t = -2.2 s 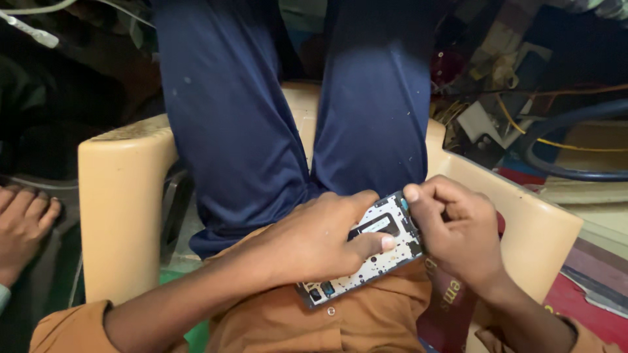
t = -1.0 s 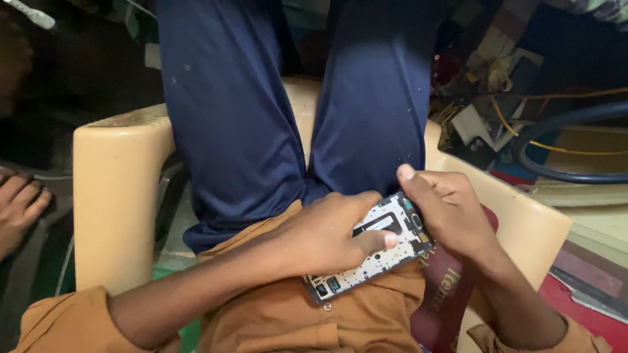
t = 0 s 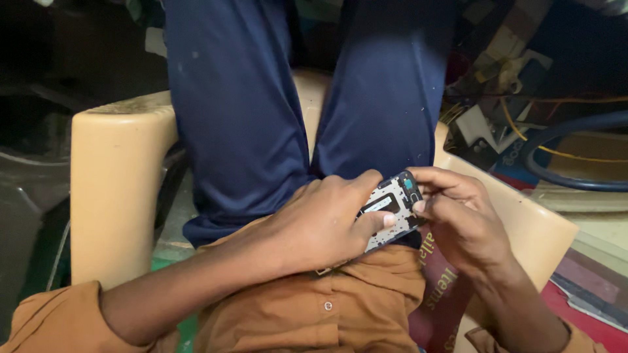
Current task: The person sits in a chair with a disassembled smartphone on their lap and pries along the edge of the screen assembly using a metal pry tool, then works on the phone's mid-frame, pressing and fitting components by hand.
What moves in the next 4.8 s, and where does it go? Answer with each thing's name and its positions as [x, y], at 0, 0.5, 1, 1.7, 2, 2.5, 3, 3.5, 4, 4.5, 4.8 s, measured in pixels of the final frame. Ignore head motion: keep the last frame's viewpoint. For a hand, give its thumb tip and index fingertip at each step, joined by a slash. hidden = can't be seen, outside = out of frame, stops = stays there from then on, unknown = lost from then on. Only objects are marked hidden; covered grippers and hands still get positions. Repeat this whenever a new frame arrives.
disassembled smartphone: [363, 224] [360, 219] [363, 221] [364, 218] [364, 220] [364, 218] [362, 218] [362, 220] [361, 215] [365, 228] [363, 242]
left hand: [391, 218]/[368, 200] [389, 214]/[367, 195] [395, 215]/[375, 198] [393, 213]/[370, 196] [393, 215]/[369, 197] [391, 214]/[366, 196] [391, 214]/[367, 197] [389, 216]/[369, 199] [390, 212]/[368, 194] [395, 223]/[369, 204] [394, 242]/[373, 223]
right hand: [423, 204]/[402, 177] [416, 198]/[398, 180] [418, 197]/[397, 182] [421, 194]/[399, 178] [417, 195]/[400, 179] [425, 201]/[408, 176] [417, 201]/[408, 174] [421, 206]/[407, 179] [428, 206]/[411, 175] [423, 193]/[411, 205] [409, 186]/[403, 203]

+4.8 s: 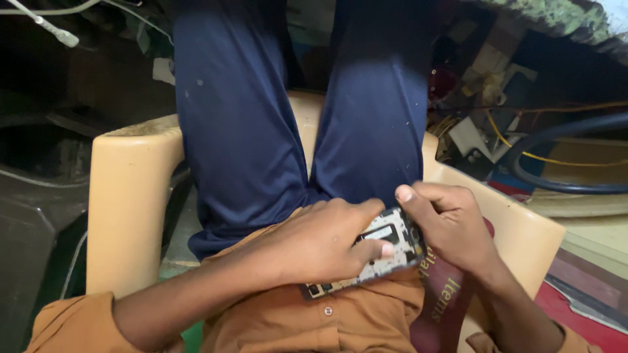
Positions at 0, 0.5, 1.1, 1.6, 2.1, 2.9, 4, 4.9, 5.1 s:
disassembled smartphone: [360, 251] [346, 212] [340, 205] [352, 213] [369, 253] [345, 260] [339, 263] [337, 272] [342, 267]
left hand: [389, 249]/[369, 232] [336, 184]/[343, 162] [336, 172]/[328, 148] [349, 180]/[342, 155] [376, 225]/[373, 203] [371, 230]/[364, 226] [372, 241]/[364, 236] [377, 253]/[364, 243] [375, 249]/[365, 241]
right hand: [403, 195]/[399, 212] [408, 201]/[390, 202] [384, 214]/[380, 238] [387, 216]/[379, 213] [389, 198]/[397, 206] [389, 219]/[383, 224] [395, 216]/[380, 225] [372, 215]/[383, 237] [393, 225]/[380, 227]

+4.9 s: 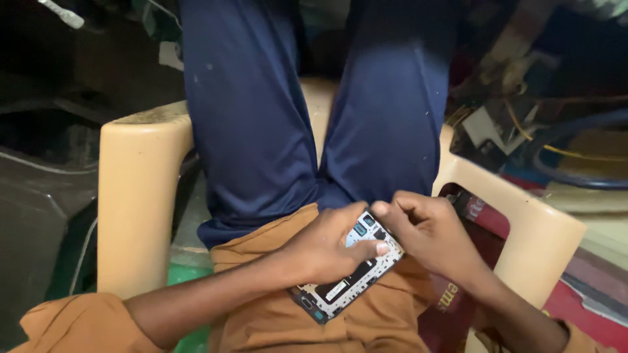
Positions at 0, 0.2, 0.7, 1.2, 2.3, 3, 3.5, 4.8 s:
disassembled smartphone: [345, 264] [351, 259] [347, 263] [351, 263] [350, 262] [352, 268] [350, 258] [361, 151]
right hand: [382, 207]/[392, 230] [403, 218]/[389, 220] [382, 218]/[395, 238] [398, 218]/[387, 218] [384, 214]/[385, 217] [376, 221]/[389, 230] [405, 195]/[406, 193] [367, 123]/[378, 137]

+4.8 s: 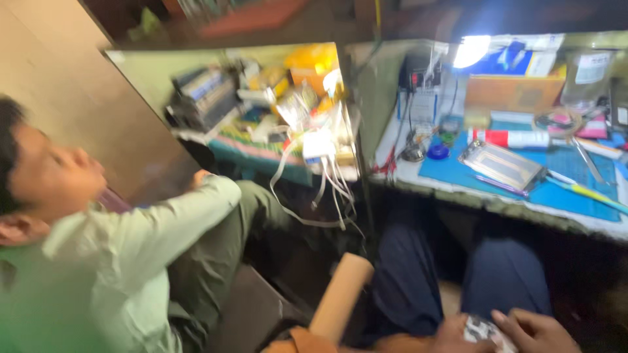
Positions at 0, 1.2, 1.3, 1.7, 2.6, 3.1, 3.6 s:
disassembled smartphone: [481, 341] outside outside outside [444, 348] [424, 312] [422, 310]
right hand: [481, 314]/[496, 331] outside outside [600, 336]/[576, 321] outside/[559, 349] [587, 286]/[615, 261] [526, 296]/[541, 262]

